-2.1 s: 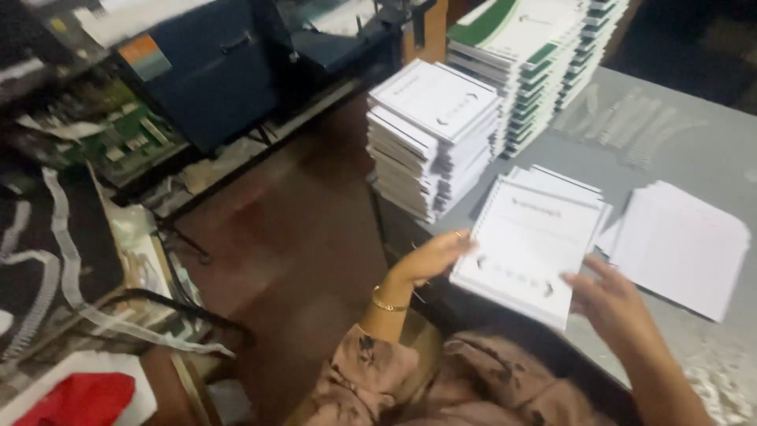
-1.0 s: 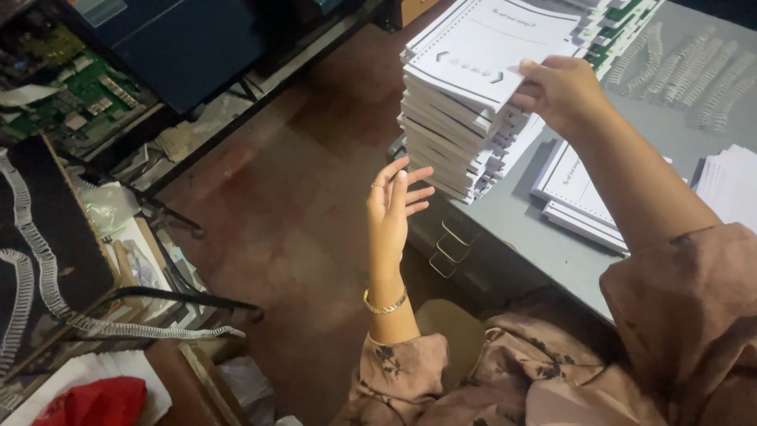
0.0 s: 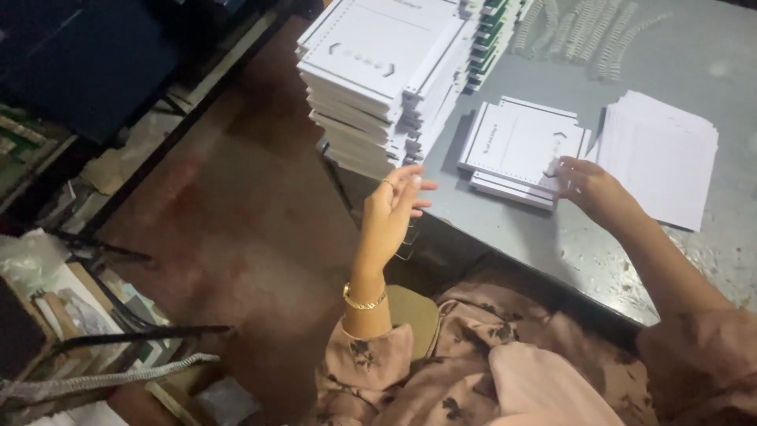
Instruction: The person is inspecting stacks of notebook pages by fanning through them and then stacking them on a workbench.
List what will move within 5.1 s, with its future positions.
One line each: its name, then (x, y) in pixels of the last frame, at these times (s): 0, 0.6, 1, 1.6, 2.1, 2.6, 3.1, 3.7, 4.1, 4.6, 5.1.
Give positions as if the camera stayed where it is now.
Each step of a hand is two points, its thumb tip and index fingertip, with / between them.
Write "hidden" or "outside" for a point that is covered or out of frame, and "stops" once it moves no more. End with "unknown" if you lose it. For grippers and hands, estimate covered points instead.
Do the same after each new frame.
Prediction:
punched notebook page stack with printed title page: (520, 144) (530, 133) (560, 195) (596, 303) (658, 269) (651, 284) (653, 297) (651, 300) (640, 282) (651, 279) (628, 269)
left hand: (415, 179)/(424, 170) (499, 194)/(511, 199) (516, 212)/(525, 205) (595, 293)/(586, 275) (621, 269)/(621, 252) (619, 272)/(610, 251) (626, 287)/(612, 265) (638, 291)/(612, 263) (632, 265)/(622, 230) (650, 257)/(659, 252) (649, 271)/(648, 255)
right hand: (558, 195)/(551, 174) (578, 172)/(564, 157) (649, 210)/(624, 205) (635, 322)/(641, 309) (686, 306)/(706, 292) (685, 315)/(696, 304) (693, 331)/(696, 321) (689, 329)/(687, 320) (649, 298)/(658, 301) (742, 295)/(710, 263) (648, 281)/(709, 257)

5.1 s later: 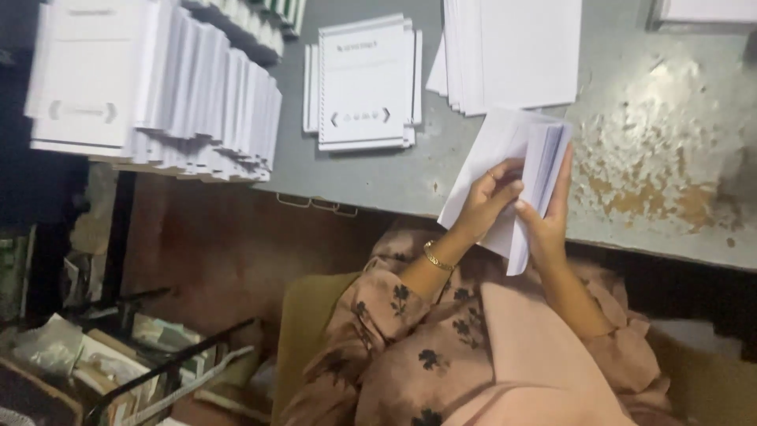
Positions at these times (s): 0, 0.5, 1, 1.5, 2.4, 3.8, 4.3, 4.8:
punched notebook page stack with printed title page: (515, 178) (525, 162) stops
left hand: (522, 181)/(525, 157) (529, 186)/(536, 162) (531, 187)/(536, 162) (520, 180)/(521, 154) (522, 183)/(533, 172) stops
right hand: (513, 199)/(573, 147) (525, 197)/(577, 149) stops

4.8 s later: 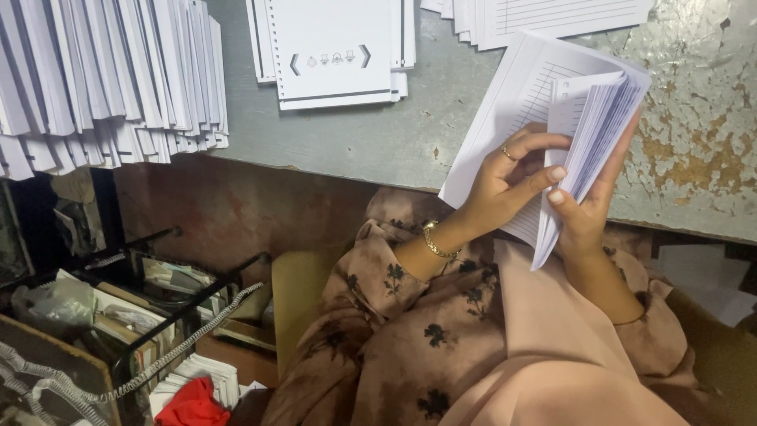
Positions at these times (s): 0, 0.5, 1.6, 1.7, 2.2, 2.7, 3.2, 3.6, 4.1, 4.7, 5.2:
punched notebook page stack with printed title page: (561, 133) (562, 133) (562, 132) (565, 135) (577, 145) (525, 145) (535, 163) (543, 243) (591, 267) (557, 254) (588, 209)
left hand: (558, 171)/(567, 144) (560, 176)/(567, 144) (558, 169)/(565, 140) (553, 164)/(553, 112) (562, 167)/(562, 130) outside (479, 138)/(450, 96) (503, 263)/(497, 223) (539, 321)/(577, 306) (504, 233)/(498, 180) (529, 196)/(523, 166)
right hand: (551, 183)/(637, 115) (551, 181)/(638, 115) (552, 184)/(637, 116) (553, 184)/(637, 113) (573, 160)/(607, 119) (564, 154)/(595, 110) (569, 172)/(601, 129) (588, 248)/(628, 181) (544, 313)/(555, 270) (641, 282)/(623, 248) (609, 224)/(658, 173)

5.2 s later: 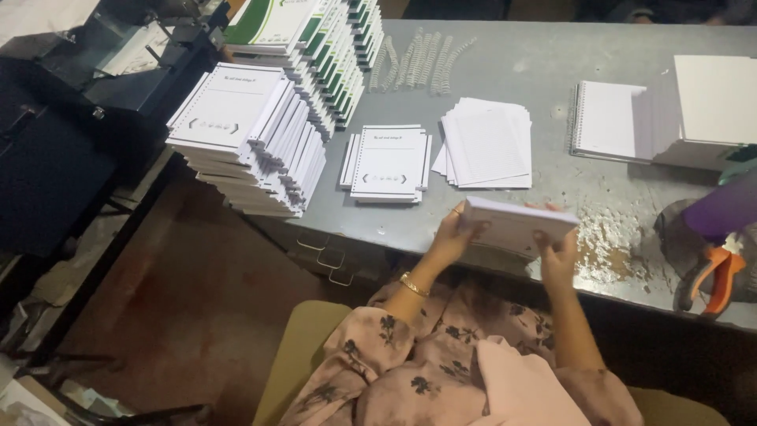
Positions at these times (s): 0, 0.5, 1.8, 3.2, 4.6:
punched notebook page stack with printed title page: (518, 228) (519, 222) (409, 186) (233, 104) (231, 101)
left hand: (490, 221)/(486, 209) (481, 219)/(484, 210) (389, 206)/(387, 190) (154, 217)/(163, 202) (289, 184)/(304, 180)
right hand: (527, 229)/(543, 212) (539, 239)/(544, 219) (461, 229)/(466, 205) (280, 92)/(286, 94) (379, 173)/(388, 171)

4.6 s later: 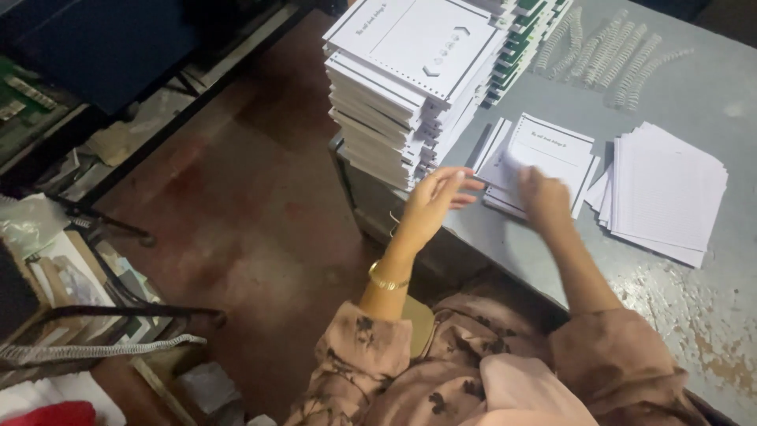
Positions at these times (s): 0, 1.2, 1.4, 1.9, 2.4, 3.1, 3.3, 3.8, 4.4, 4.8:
punched notebook page stack with printed title page: (541, 163) (636, 339) (625, 327) (680, 307) (700, 316) (665, 342) (649, 326) (653, 316) (651, 298) (648, 288)
left hand: (460, 173)/(472, 173) (601, 307)/(595, 299) (602, 309)/(583, 274) (636, 295)/(632, 283) (666, 316)/(654, 289) (633, 316)/(619, 287) (620, 308)/(605, 277) (636, 276)/(647, 265) (640, 269)/(652, 276) (658, 298)/(664, 285)
right hand: (523, 179)/(531, 180) (690, 396)/(681, 385) (719, 410)/(683, 374) (679, 343)/(711, 331) (679, 334)/(690, 346) (681, 357)/(673, 350) (650, 337)/(655, 351) (660, 323)/(671, 321) (647, 301)/(712, 287) (644, 308)/(693, 295)

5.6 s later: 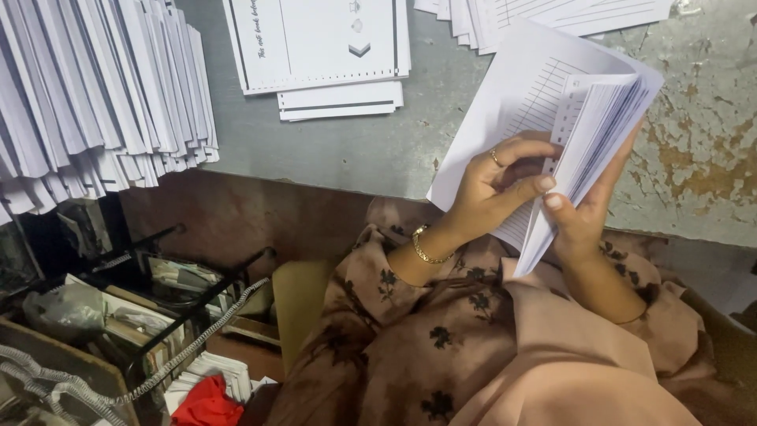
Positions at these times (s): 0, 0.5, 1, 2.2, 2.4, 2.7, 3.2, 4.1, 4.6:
punched notebook page stack with printed title page: (561, 134) (561, 134) (561, 133) (562, 134) (562, 134) (561, 134) (560, 135) (556, 140) (557, 179)
left hand: (548, 181)/(554, 153) (541, 169)/(557, 141) (549, 183)/(556, 153) (547, 181)/(557, 149) (552, 184)/(557, 150) (553, 184)/(558, 153) (549, 183)/(556, 154) (547, 170)/(559, 151) (549, 168)/(553, 136)
right hand: (551, 189)/(637, 122) (551, 193)/(637, 121) (550, 192)/(634, 125) (549, 191)/(636, 124) (549, 191)/(638, 124) (552, 193)/(635, 126) (547, 193)/(637, 125) (553, 190)/(639, 115) (594, 180)/(641, 123)

